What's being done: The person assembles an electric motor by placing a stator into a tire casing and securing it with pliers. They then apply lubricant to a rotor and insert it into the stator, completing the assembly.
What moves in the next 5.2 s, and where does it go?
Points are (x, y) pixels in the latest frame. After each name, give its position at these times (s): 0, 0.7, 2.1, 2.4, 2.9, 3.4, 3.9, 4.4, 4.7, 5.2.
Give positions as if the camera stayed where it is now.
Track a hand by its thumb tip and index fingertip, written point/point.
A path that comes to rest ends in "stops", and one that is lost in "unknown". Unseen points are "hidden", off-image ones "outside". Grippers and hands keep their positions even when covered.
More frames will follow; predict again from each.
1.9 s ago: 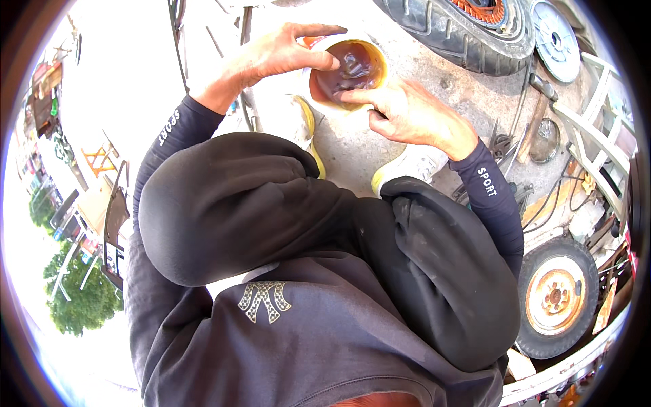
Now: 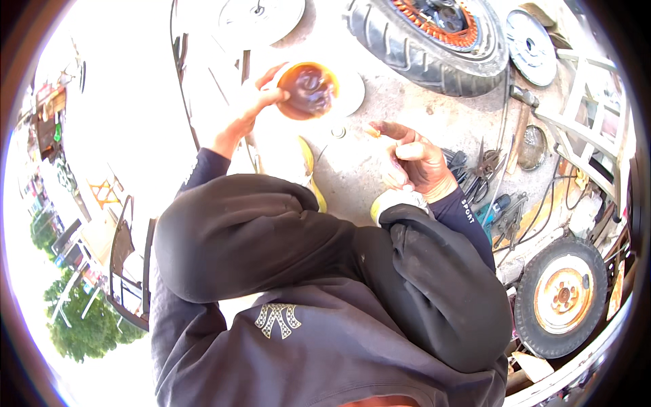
orange grease tub: (307, 91) (246, 102) (278, 97) stops
tire with hub motor stator: (429, 33) (429, 33) (458, 25) (459, 25) (470, 31) (474, 38) (460, 42) (456, 40) (449, 38) (447, 38)
left hand: (286, 96)/(287, 68) (224, 111)/(232, 96) outside outside outside (420, 37)/(440, 12) (419, 35)/(434, 8) (420, 33)/(440, 1) (417, 32)/(438, 3) (413, 28)/(438, 4)
right hand: (401, 149)/(364, 122) (508, 56)/(507, 23) (435, 70)/(442, 34) (430, 76)/(437, 39) (429, 72)/(450, 42) (435, 62)/(445, 34) (443, 69)/(447, 37) stops

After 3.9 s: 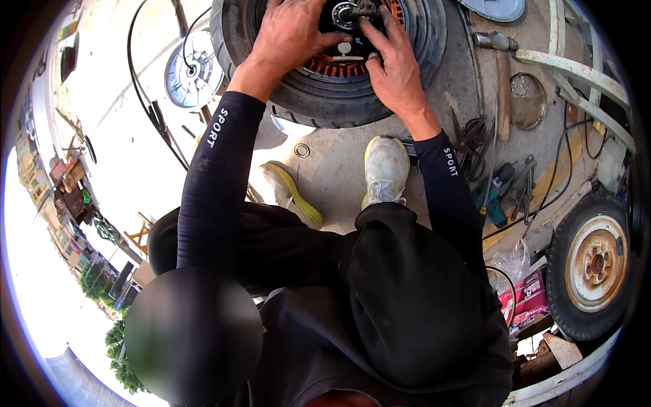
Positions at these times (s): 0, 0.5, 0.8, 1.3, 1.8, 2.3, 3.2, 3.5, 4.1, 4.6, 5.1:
right hand: (378, 55)/(366, 17) (381, 52)/(368, 13) (378, 49)/(364, 13) (380, 49)/(363, 13) (367, 59)/(366, 11) (366, 60)/(365, 14) (360, 63)/(357, 21) (384, 40)/outside (385, 44)/outside (379, 61)/(404, 11) (370, 60)/(396, 10)

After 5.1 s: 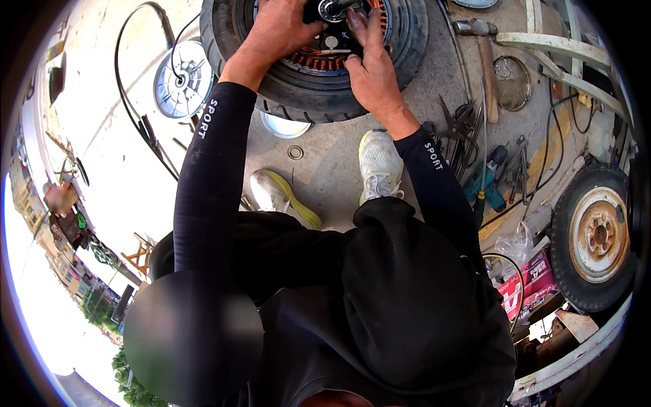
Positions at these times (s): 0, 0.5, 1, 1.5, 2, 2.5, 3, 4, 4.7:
left hand: (323, 25)/outside (326, 24)/outside (322, 22)/outside (324, 23)/outside (326, 24)/outside (326, 22)/outside (323, 12)/outside (295, 0)/outside outside
right hand: (357, 55)/(379, 5) (348, 62)/(358, 20) (360, 55)/(356, 15) (361, 45)/(362, 6) (357, 45)/(351, 13) (402, 28)/(365, 3) (360, 37)/(334, 5) (359, 33)/(317, 12) (347, 40)/(307, 21)

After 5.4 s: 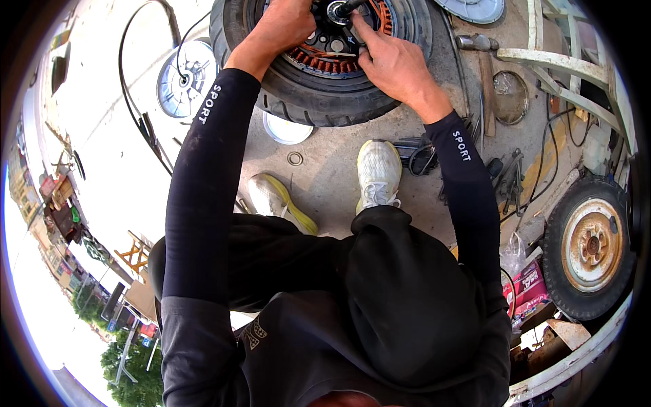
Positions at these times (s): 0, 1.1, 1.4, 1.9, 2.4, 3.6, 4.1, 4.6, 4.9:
tire with hub motor stator: (323, 41) (322, 45) (331, 57) (350, 59) (327, 46) (321, 44) stops
small metal ring washer: (294, 159) (294, 159) (294, 159) (294, 159) hidden (347, 38) (337, 37) stops
left hand: (299, 6)/outside (302, 8)/outside (301, 4)/outside (308, 4)/outside (268, 10)/outside (315, 36)/(310, 5) (314, 43)/(306, 25) (318, 38)/(314, 28) (320, 40)/(313, 30)
right hand: (364, 49)/(353, 12) (367, 50)/(350, 15) (362, 48)/(339, 15) (308, 179)/(292, 167) (291, 166)/(292, 160) (353, 56)/(353, 45) (356, 33)/(355, 23) (343, 32)/(335, 24) (342, 33)/(336, 27)

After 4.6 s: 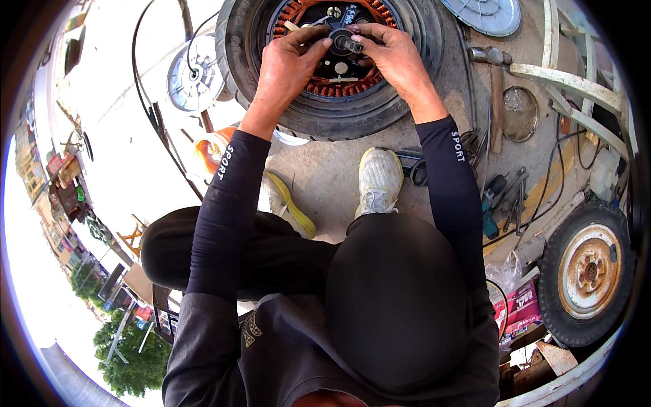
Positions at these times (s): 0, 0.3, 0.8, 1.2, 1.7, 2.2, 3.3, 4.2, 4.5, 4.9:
small metal ring washer: (342, 42) (341, 43) (333, 48) (327, 48) (336, 47) hidden hidden hidden hidden hidden
round ribbed metal motor cover: (482, 10) (482, 10) (482, 10) (482, 10) (482, 10) (482, 10) (482, 10) outside hidden (40, 242)
left hand: (327, 42)/(324, 31) (329, 44)/(323, 33) (323, 49)/(319, 40) (320, 58)/(317, 41) (281, 32)/(300, 3) (287, 72)/(295, 42) (257, 76)/(248, 25) (221, 73)/(184, 30) (109, 40)/(191, 7) (78, 192)/(78, 166)
right hand: (352, 38)/(346, 28) (351, 38)/(346, 32) (342, 43)/(340, 40) (334, 47)/(332, 40) (325, 61)/(341, 39) (340, 66)/(323, 50) (364, 88)/(345, 64) outside unknown

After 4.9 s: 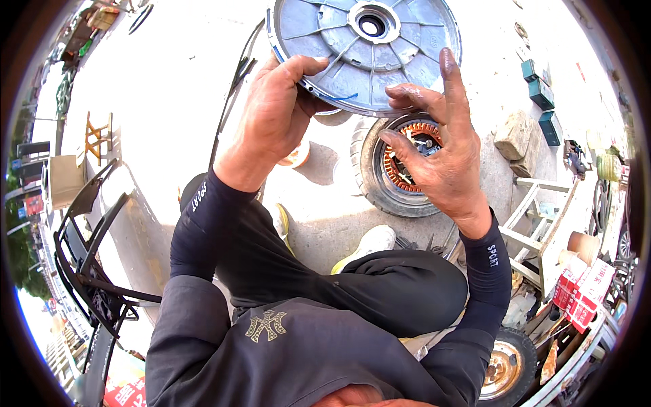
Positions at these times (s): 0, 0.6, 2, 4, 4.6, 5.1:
round ribbed metal motor cover: (366, 41) outside hidden hidden (305, 20) (347, 43)
left hand: (315, 58)/(326, 49) (231, 30)/(233, 11) (170, 26)/(192, 22) (185, 22)/(201, 16) (266, 33)/(284, 27) (314, 56)/(334, 29)
right hand: (385, 131)/(440, 46) (253, 80)/outside (339, 132)/(347, 96) (283, 178)/(280, 167) (347, 109)/(399, 21) (385, 126)/(391, 66)

